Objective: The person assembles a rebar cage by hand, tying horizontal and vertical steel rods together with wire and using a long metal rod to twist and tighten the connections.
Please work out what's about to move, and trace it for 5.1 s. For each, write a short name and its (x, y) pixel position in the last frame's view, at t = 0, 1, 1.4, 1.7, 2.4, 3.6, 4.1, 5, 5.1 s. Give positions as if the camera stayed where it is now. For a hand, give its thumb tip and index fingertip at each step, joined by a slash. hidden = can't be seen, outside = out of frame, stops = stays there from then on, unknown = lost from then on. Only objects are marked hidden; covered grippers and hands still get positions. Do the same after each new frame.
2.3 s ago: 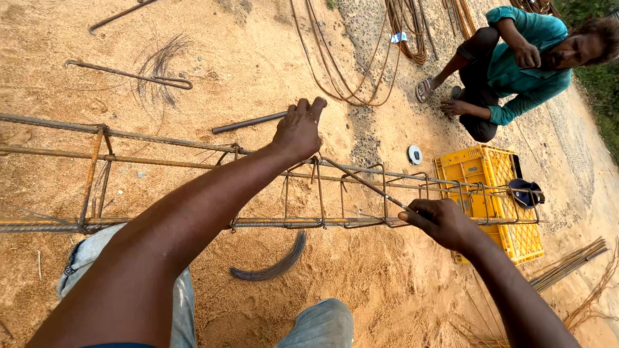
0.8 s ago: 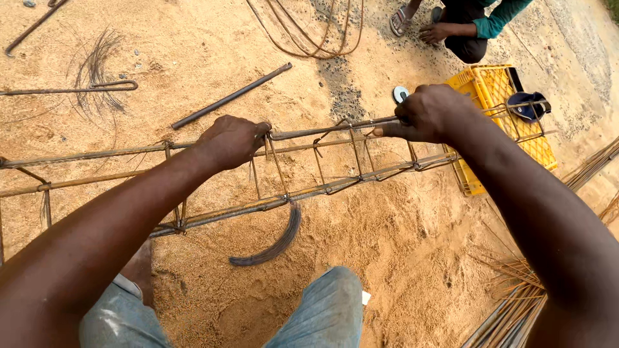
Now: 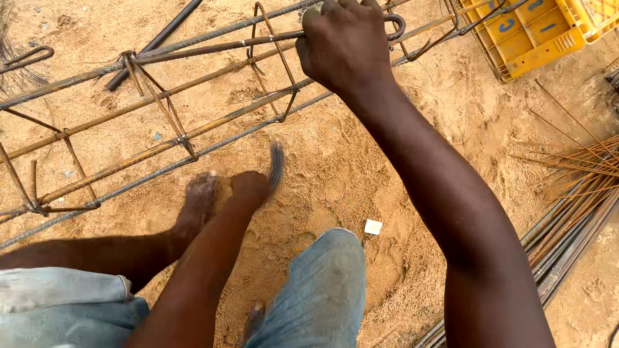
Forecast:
long metal hook rod with loop handle: (271, 39) (331, 10) outside stops
left hand: (261, 190)/(257, 189) (281, 177)/(280, 179) (284, 177)/(283, 174) (282, 183)/(281, 182) (276, 177)/(276, 175) (300, 218)/(303, 206) (381, 193)/(375, 192) (351, 127)/(337, 120) (329, 111)/(317, 107)
right hand: (314, 35)/(324, 38) outside/(384, 7) (392, 96)/(405, 90) (362, 186)/(363, 187) (359, 177)/(351, 179) (398, 189)/(388, 189) (390, 183)/(377, 178) (343, 138)/(341, 127) (342, 136)/(343, 120)

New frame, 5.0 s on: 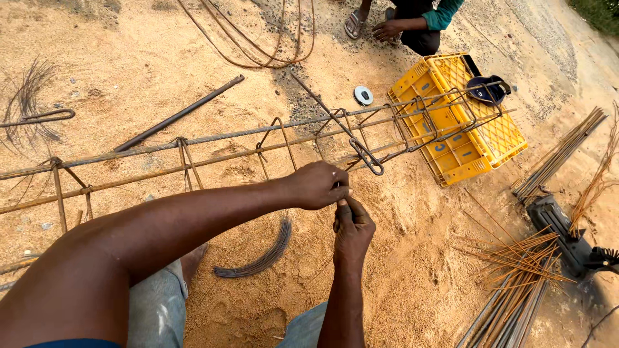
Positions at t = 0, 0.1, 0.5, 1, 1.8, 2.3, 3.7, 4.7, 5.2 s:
long metal hook rod with loop handle: (338, 122) (338, 122) (338, 122) (338, 122) (338, 122) (331, 125) (358, 84) (348, 102) (345, 149)
left hand: (349, 192)/(337, 189) (334, 182)/(325, 180) (272, 115)/(252, 134) (282, 126)/(270, 126) (281, 126)/(270, 122) (279, 114)/(273, 119) (263, 131)/(270, 137) (266, 135)/(265, 129) (262, 132)/(264, 127)
right hand: (341, 202)/(338, 196) (341, 199)/(341, 190) (296, 151)/(295, 147) (307, 94)/(294, 95) (292, 140)/(290, 145) (339, 141)/(345, 132) (381, 66)/(404, 59) (375, 83)/(396, 69) (381, 152)/(400, 176)

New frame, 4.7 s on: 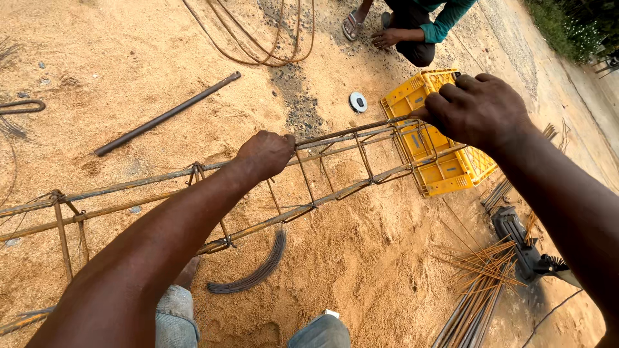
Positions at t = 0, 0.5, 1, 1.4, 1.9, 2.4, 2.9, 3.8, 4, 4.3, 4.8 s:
long metal hook rod with loop handle: (377, 125) (366, 170) (385, 286) (380, 346) outside (407, 344) (397, 335) (465, 226) (469, 229) (476, 239) (487, 259)
curved bundle of dark binding wire: (260, 273) (260, 273) (260, 273) (266, 265) (389, 253) (376, 213) (369, 206) stops
left hand: (285, 148)/(283, 139) (281, 144)/(282, 137) (320, 248)/(316, 242) (260, 283)/(255, 265) (385, 257)/(377, 247) (370, 217)/(367, 213) (352, 210)/(348, 209) (362, 202)/(358, 201) (367, 193)/(363, 193) (352, 205)/(346, 204) (346, 208)/(343, 208)
right hand: (417, 117)/(440, 106) (404, 180)/(421, 206) (384, 322)/(385, 315) outside outside outside (409, 339)/outside (476, 250)/(470, 253) (479, 251)/(473, 254) (489, 261)/(483, 265) (504, 284)/(499, 288)

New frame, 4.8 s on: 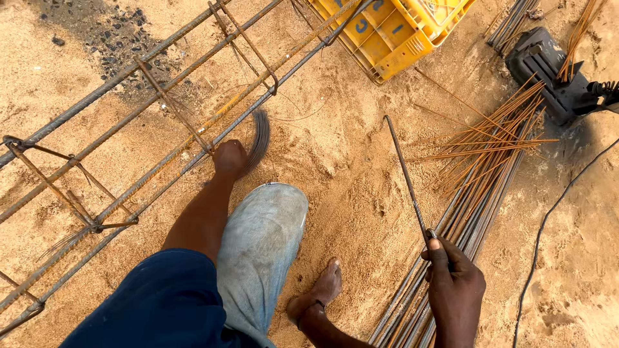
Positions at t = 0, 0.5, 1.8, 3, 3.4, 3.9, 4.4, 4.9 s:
long metal hook rod with loop handle: (414, 198) (501, 174) (314, 131) (261, 144) (282, 150) (290, 187) (247, 158) (260, 132)
left hand: (244, 150)/(241, 151) (291, 157)/(290, 154) (282, 203)/(287, 192) (182, 170)/(180, 168) (177, 170)/(175, 171) (136, 169)/(142, 166) (201, 167)/(174, 172) (197, 161)/(184, 167)
right hand: (433, 245)/(431, 244) (442, 219)/(430, 221) (293, 201)/(287, 201) (276, 163)/(262, 157) (294, 188)/(300, 195) (264, 238)/(260, 221) (219, 187)/(214, 178) (240, 141)/(214, 137)

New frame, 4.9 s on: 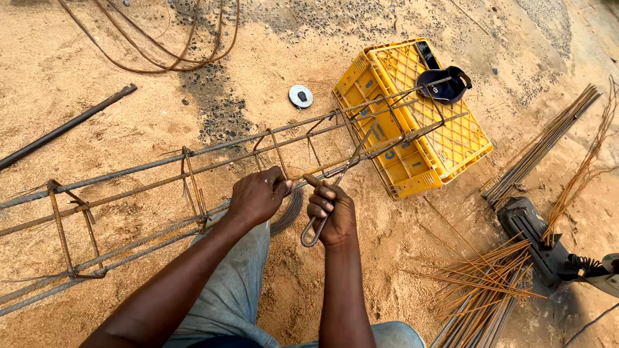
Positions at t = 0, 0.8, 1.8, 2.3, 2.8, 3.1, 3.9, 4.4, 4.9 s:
long metal hook rod with loop handle: (339, 181) (312, 161) (364, 230) (368, 230) (353, 246) (328, 273) (297, 282) (455, 261) (465, 295)
left hand: (294, 186)/(280, 189) (288, 190)/(282, 182) (285, 185)/(283, 169) (294, 195)/(276, 192) (295, 199)/(276, 193) (290, 199)/(274, 192) (286, 201)/(273, 196) (308, 235)/(308, 234) (281, 219)/(280, 218)
right hand: (327, 181)/(306, 176) (299, 176)/(292, 182) (382, 254)/(395, 253) (392, 266)/(407, 254) (358, 298)/(374, 315) (340, 309)/(353, 319) (308, 317)/(300, 342) (433, 296)/(416, 303) (444, 345)/outside

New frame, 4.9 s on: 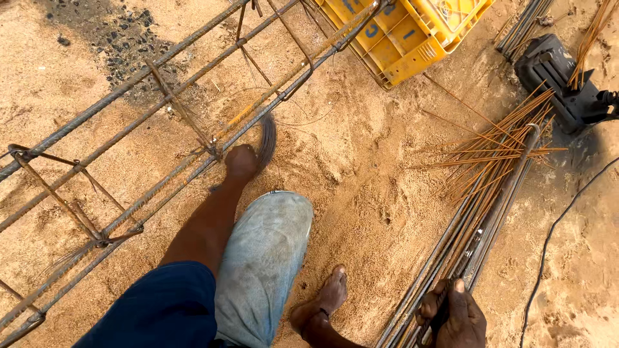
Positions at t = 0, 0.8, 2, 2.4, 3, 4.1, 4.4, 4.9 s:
long metal hook rod with loop handle: (486, 220) (486, 220) (482, 222) (482, 234) (362, 217) (267, 65) (171, 6) outside
left hand: (255, 157)/(254, 156) (259, 160)/(254, 158) (267, 149)/(268, 141) (267, 149)/(268, 145) (352, 245)/(351, 238) (106, 84)/(92, 84) (166, 44)/(171, 74) (163, 64)/(168, 65)
right hand: (462, 282)/(436, 290) (465, 281)/(437, 290) (463, 279)/(436, 290) (464, 293)/(436, 301) (365, 251)/(367, 240) (249, 149)/(248, 144) (185, 85)/(190, 83) (199, 12)/(199, 10)

